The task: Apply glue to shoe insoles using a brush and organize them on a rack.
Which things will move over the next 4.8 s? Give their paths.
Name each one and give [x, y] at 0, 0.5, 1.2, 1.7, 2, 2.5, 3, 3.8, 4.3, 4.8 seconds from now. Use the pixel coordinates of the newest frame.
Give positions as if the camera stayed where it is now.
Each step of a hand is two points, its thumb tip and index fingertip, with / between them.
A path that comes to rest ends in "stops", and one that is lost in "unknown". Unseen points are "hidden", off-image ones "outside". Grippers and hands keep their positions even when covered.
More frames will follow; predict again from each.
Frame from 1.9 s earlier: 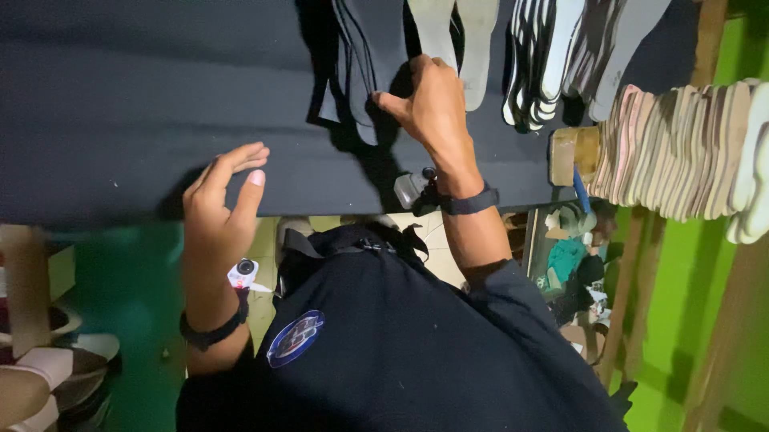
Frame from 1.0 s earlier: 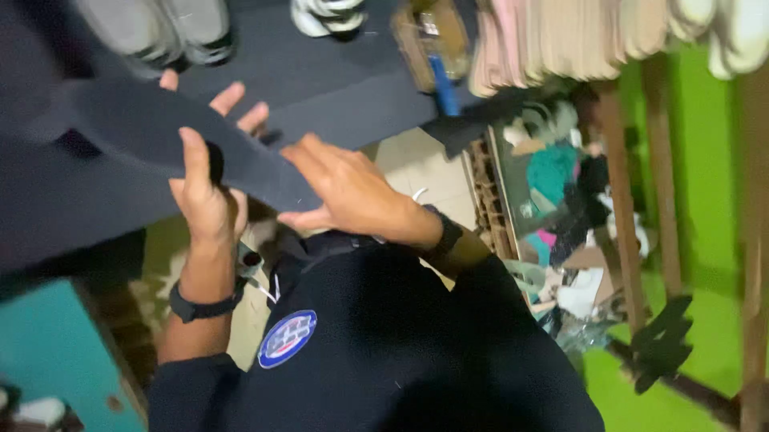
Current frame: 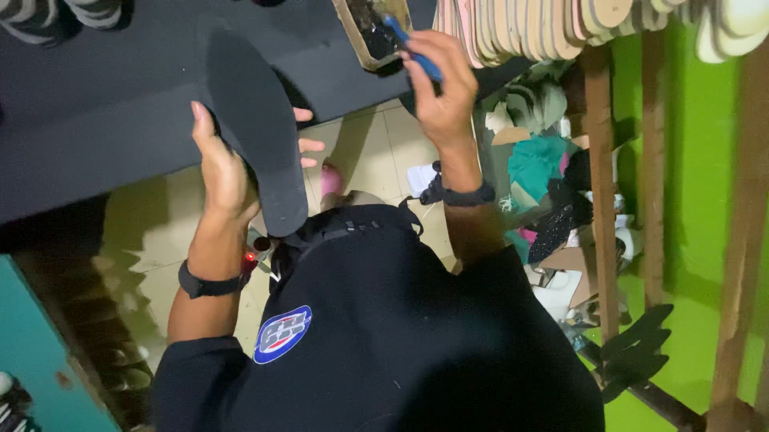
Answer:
black insole: [255, 120] [310, 99] [329, 112] [336, 131] [324, 129] [324, 130] [308, 127] [303, 127] [319, 135] [301, 129]
blue-handled glue brush: [406, 42] [426, 58] [473, 60] [414, 94] [365, 115] [389, 114] [341, 197] [344, 155] [391, 119] [344, 203]
left hand: [189, 106]/[287, 102] [252, 84]/[339, 85] [277, 91]/[359, 88] [285, 105]/[365, 99] [276, 102]/[349, 98] [271, 119]/[357, 116] [256, 111]/[329, 97] [239, 98]/[322, 93] [267, 113]/[336, 98] [238, 104]/[322, 94]
right hand: [403, 68]/[404, 48] [442, 72]/[444, 53] [506, 78]/[517, 54] [435, 98]/[429, 78] [372, 156]/[374, 144] [408, 119]/[399, 107] [342, 225]/[345, 223] [350, 194]/[351, 189] [409, 115]/[400, 105] [352, 236]/[353, 232]

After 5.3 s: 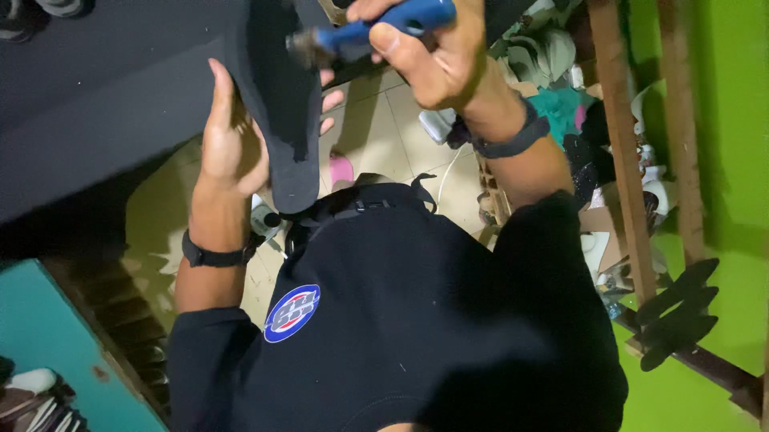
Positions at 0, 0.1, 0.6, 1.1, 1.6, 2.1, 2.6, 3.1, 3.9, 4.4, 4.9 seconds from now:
black insole: [279, 90] [276, 93] [265, 86] [294, 92] [254, 82] [304, 94] [273, 76] [238, 78] [209, 45] [55, 6] outside
blue-handled glue brush: [370, 31] [355, 49] [335, 172] [347, 48] [309, 185] [365, 122] [338, 117] [326, 185] [304, 178] [151, 143] [21, 143]
left hand: [202, 57]/[303, 52] [200, 64]/[298, 52] [188, 69]/[282, 47] [241, 77]/[311, 59] [174, 67]/[265, 35] [249, 85]/[302, 56] [225, 83]/[300, 81] [158, 63]/[235, 13] [123, 25]/outside outside outside
right hand: [382, 30]/[369, 19] [365, 64]/[360, 43] [342, 191]/[337, 182] [358, 52]/[352, 35] [320, 213]/[316, 202] [380, 124]/[373, 104] [356, 149]/[361, 127] [342, 209]/[334, 198] [313, 201]/[307, 188] [177, 191]/[162, 171] [16, 136]/[36, 109]

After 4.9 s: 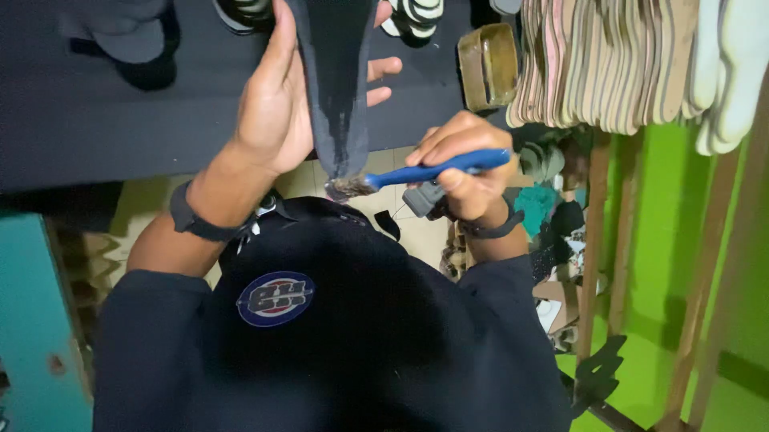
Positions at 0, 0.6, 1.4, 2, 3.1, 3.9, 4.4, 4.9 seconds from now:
black insole: [336, 66] [282, 69] [284, 63] [255, 56] [249, 22] [303, 28] [283, 37] [254, 52]
blue-handled glue brush: [418, 173] [362, 134] [357, 128] [336, 124] [338, 159] [371, 148] [342, 150] [316, 151]
left hand: [271, 12]/outside [217, 29]/[310, 11] [223, 23]/[312, 19] [194, 27]/[279, 17] outside outside [229, 4]/[305, 3] [200, 44]/[269, 26]
right hand: [443, 174]/[433, 155] [390, 123]/[387, 104] [371, 151]/[378, 131] [342, 152]/[347, 134] [339, 188]/[343, 171] [372, 166]/[383, 150] [345, 176]/[356, 165] [325, 177]/[335, 160]

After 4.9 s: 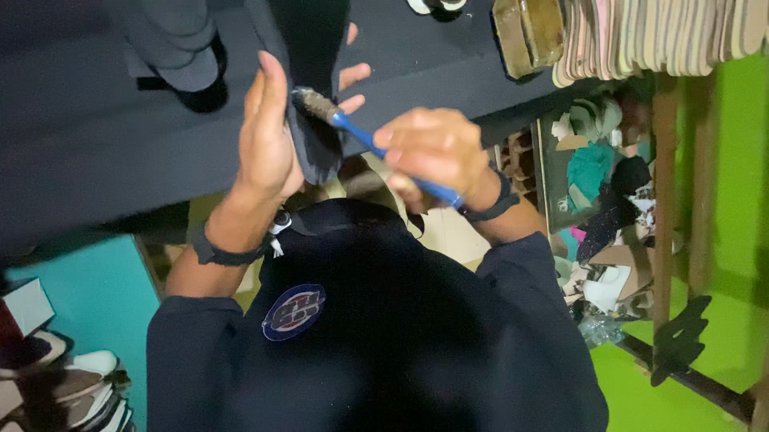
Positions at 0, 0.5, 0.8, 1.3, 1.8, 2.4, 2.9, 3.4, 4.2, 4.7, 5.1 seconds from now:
black insole: [306, 60] [272, 10] [324, 30] [488, 56] [556, 117] [618, 189] [720, 321] [724, 376] [682, 308] [665, 290] [668, 290]
blue-handled glue brush: [377, 146] [528, 74] [560, 49] [543, 61] hidden hidden hidden hidden hidden hidden hidden
left hand: [260, 63]/[316, 31] [211, 53]/[275, 25] [273, 72]/[319, 49] [422, 70]/[455, 55] [503, 100]/[535, 101] [575, 196]/[577, 177] [693, 323]/[689, 302] [704, 369]/[693, 355] [669, 283]/[662, 283] [620, 262]/[619, 252] [627, 262]/[628, 256]
right hand: [388, 170]/[396, 153] [546, 89]/[549, 77] [561, 59]/[572, 46] [538, 86]/[548, 63] [587, 144]/[608, 112] [610, 324]/[623, 321] [633, 430]/[641, 429] [653, 391]/[665, 386] [671, 313]/[686, 318] [674, 307]/[689, 314] [660, 304]/[680, 310]

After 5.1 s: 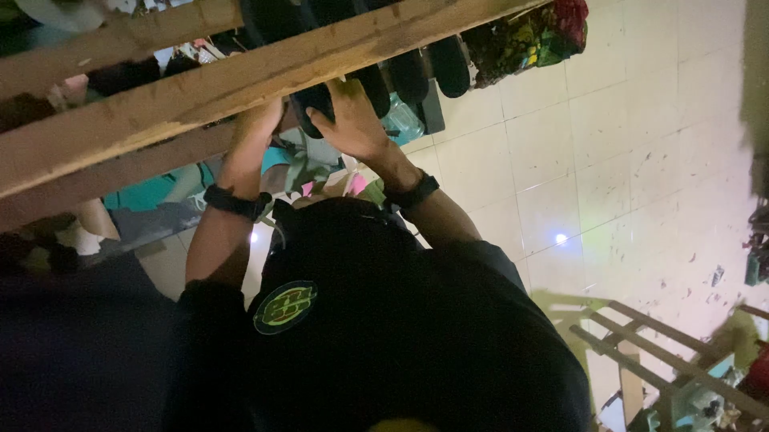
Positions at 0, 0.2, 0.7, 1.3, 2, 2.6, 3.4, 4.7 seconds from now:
black insole: [294, 60] [295, 60] [306, 77] [289, 77] stops
left hand: [275, 74]/[265, 61] [285, 78]/[286, 74] [282, 92]/[265, 74] outside/[187, 430] outside outside outside outside
right hand: [312, 114]/[321, 69] [317, 117]/[322, 68] [322, 124]/[331, 75] [280, 241]/[259, 223] outside outside outside outside

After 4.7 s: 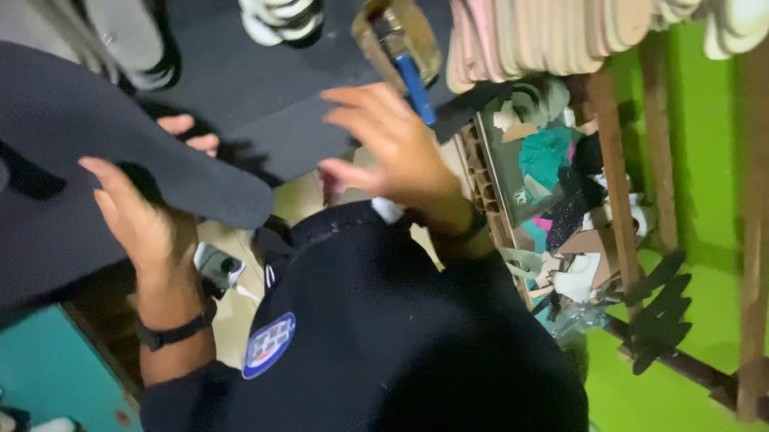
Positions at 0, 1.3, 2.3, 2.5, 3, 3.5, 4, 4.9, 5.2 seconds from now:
blue-handled glue brush: [408, 78] [443, 66] [459, 121] [414, 136] [392, 120] [396, 128] [368, 196] [377, 204] [416, 105]
black insole: [120, 138] [284, 146] [332, 137] [350, 144] [340, 148] [338, 145] [316, 137] [314, 143] [339, 155]
left hand: [82, 165]/[167, 135] [214, 133]/[298, 104] [284, 126]/[349, 114] [302, 127]/[374, 131] [295, 132]/[352, 112] [283, 132]/[365, 131] [254, 124]/[325, 93] [248, 123]/[322, 93] [286, 137]/[351, 112]
right hand: [327, 166]/[331, 119] [462, 73]/[461, 60] [511, 114]/[496, 99] [454, 127]/[439, 114] [405, 154]/[409, 138] [423, 122]/[410, 116] [373, 229]/[382, 212] [386, 224]/[388, 211] [441, 98]/[428, 93]

